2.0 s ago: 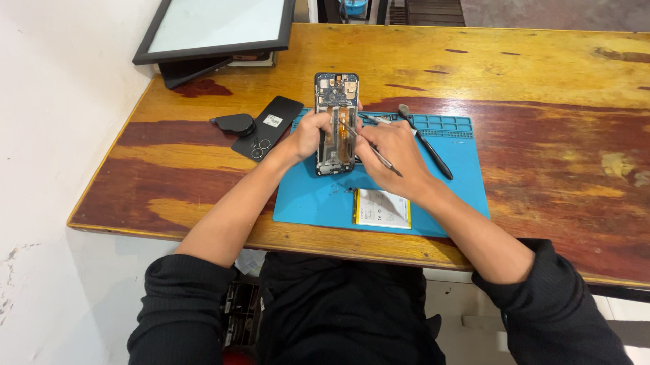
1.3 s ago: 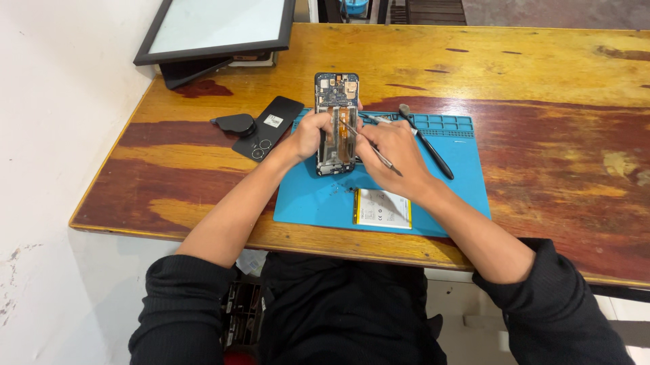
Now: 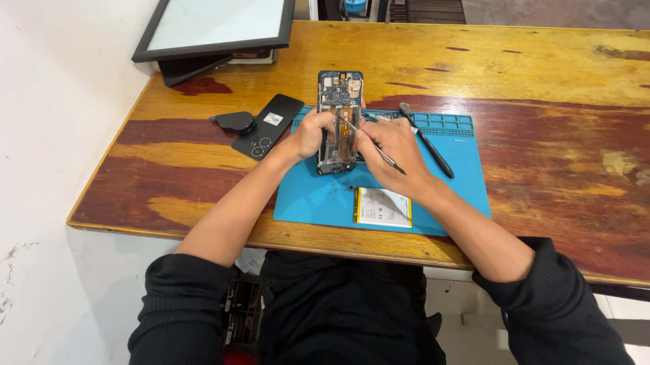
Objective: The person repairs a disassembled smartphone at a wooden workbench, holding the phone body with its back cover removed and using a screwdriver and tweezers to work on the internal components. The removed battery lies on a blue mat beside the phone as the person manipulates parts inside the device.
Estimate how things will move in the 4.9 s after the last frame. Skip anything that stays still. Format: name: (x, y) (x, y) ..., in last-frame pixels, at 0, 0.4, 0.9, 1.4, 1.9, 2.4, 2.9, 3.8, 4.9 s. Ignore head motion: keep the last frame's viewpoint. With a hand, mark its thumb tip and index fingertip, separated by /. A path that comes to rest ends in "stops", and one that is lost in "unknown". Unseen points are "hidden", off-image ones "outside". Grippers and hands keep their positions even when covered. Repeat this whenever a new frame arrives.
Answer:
left hand: (336, 116)/(360, 108) (334, 118)/(360, 107) (333, 118)/(359, 106) (333, 118)/(358, 107) (333, 118)/(359, 107) (331, 118)/(358, 107) (332, 117)/(358, 108) (331, 104)/(356, 119) (327, 121)/(348, 121)

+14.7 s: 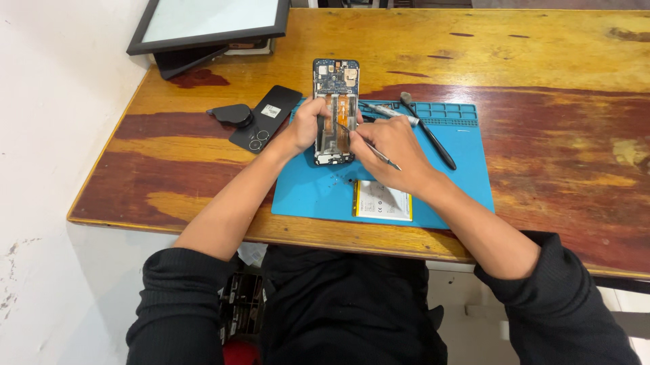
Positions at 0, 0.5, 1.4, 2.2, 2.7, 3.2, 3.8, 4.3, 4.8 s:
left hand: (326, 107)/(353, 111) (327, 109)/(354, 112) (330, 105)/(357, 111) (335, 103)/(355, 107) (337, 108)/(350, 104) (337, 108)/(353, 105) (338, 107)/(351, 101) stops
right hand: (351, 137)/(362, 150) (353, 140)/(366, 149) (350, 144)/(342, 135) (349, 143)/(348, 137) (349, 141)/(349, 141) stops

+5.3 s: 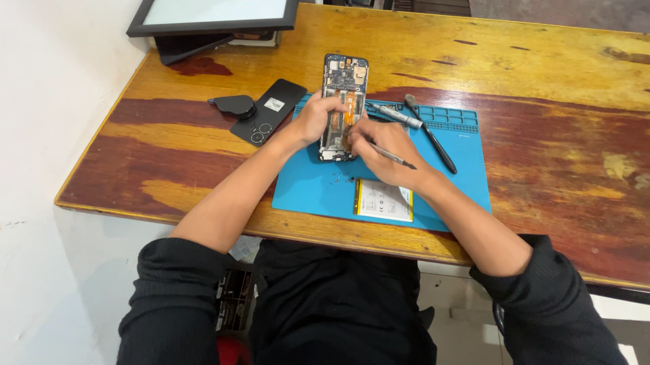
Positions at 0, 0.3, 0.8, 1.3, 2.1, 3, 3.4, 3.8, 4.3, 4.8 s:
opened smartphone body: (342, 107) (344, 108) (354, 107) (358, 104) (346, 108) (350, 109) stops
thin metal pry tool: (381, 150) (386, 147) (406, 122) (409, 120) (391, 130) (406, 125) (405, 124) (397, 129) (392, 138) (395, 137)
left hand: (339, 104)/(354, 102) (341, 104)/(357, 105) (347, 110)/(366, 104) (352, 105)/(370, 98) (339, 111)/(361, 109) stops
right hand: (355, 137)/(353, 143) (357, 139)/(354, 146) (374, 128)/(373, 128) (375, 124)/(374, 126) (358, 134)/(356, 136) (370, 132)/(370, 129) (371, 131)/(368, 129) (366, 138)/(364, 134) (360, 147)/(356, 143) (359, 142)/(358, 142)

